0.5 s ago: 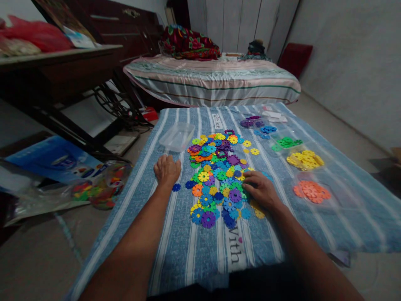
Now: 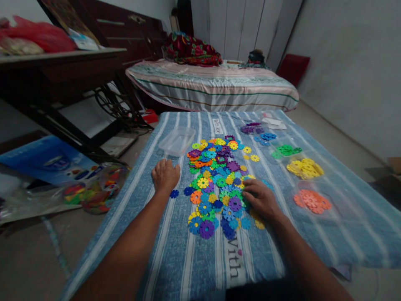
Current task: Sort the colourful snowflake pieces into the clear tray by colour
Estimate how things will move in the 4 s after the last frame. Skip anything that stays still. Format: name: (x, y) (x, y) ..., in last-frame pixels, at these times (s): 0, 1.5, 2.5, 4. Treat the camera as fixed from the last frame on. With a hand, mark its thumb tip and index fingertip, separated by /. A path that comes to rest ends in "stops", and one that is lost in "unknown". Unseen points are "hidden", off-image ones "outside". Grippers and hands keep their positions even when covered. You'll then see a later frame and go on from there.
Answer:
right hand: (243, 192)/(241, 194) (234, 205)/(233, 194) (240, 170)/(242, 177) (236, 160)/(239, 165)

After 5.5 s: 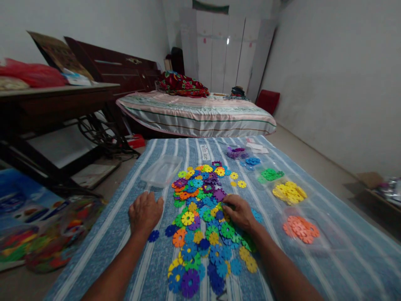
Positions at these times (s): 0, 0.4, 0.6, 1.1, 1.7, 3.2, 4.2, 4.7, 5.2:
large purple snowflake piece: (219, 195) (219, 195) (219, 195) (219, 195) (219, 195) (222, 180) hidden hidden hidden
right hand: (224, 207)/(219, 204) (225, 209)/(221, 206) (225, 208)/(221, 206) (227, 205)/(223, 205) (228, 204)/(225, 205) (224, 167)/(225, 170) (224, 193)/(220, 190) (220, 201)/(219, 197) (206, 245)/(204, 236)

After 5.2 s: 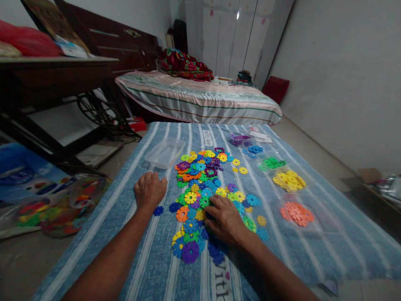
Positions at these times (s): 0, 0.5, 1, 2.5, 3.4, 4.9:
right hand: (205, 221)/(203, 214) (217, 234)/(212, 230) (219, 229)/(216, 227) (229, 227)/(223, 227) (244, 194)/(241, 197) (221, 194)/(222, 193)

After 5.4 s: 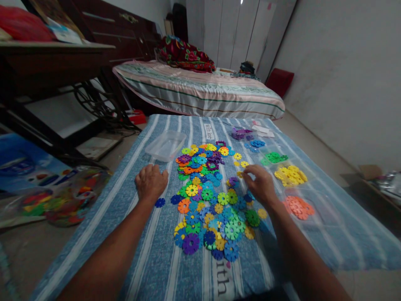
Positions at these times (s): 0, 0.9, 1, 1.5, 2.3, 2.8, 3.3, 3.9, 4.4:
right hand: (244, 174)/(242, 176) (250, 189)/(247, 190) (250, 189)/(247, 191) (249, 189)/(246, 191) (249, 189)/(246, 192) (249, 189)/(246, 192) (248, 189)/(246, 192) (245, 191)/(243, 193) (243, 192)/(242, 195)

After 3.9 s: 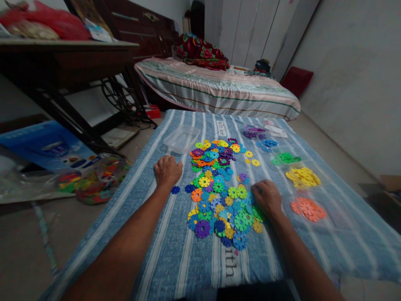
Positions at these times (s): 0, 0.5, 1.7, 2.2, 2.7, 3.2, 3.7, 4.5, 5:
right hand: (254, 186)/(252, 189) (252, 187)/(251, 190) (214, 195)/(212, 193) (213, 197)/(210, 193) (217, 195)/(216, 194) (199, 209)/(196, 198) (208, 198)/(208, 193) (256, 210)/(252, 206) (260, 205)/(260, 210)

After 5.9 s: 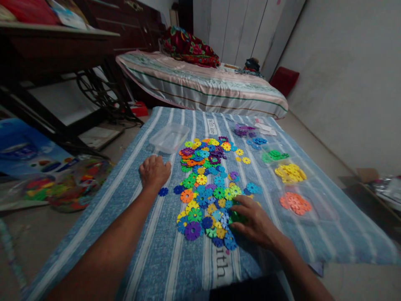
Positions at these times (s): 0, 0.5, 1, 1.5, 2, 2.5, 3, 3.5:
green snowflake piece: hidden hidden hidden hidden hidden hidden (244, 203) (276, 157)
right hand: (232, 223)/(229, 211) (233, 227)/(231, 214) (255, 177)/(255, 181) (253, 191)/(250, 192) (246, 221)/(241, 213) (239, 221)/(236, 213) (249, 203)/(245, 208) (277, 154)/(274, 157)

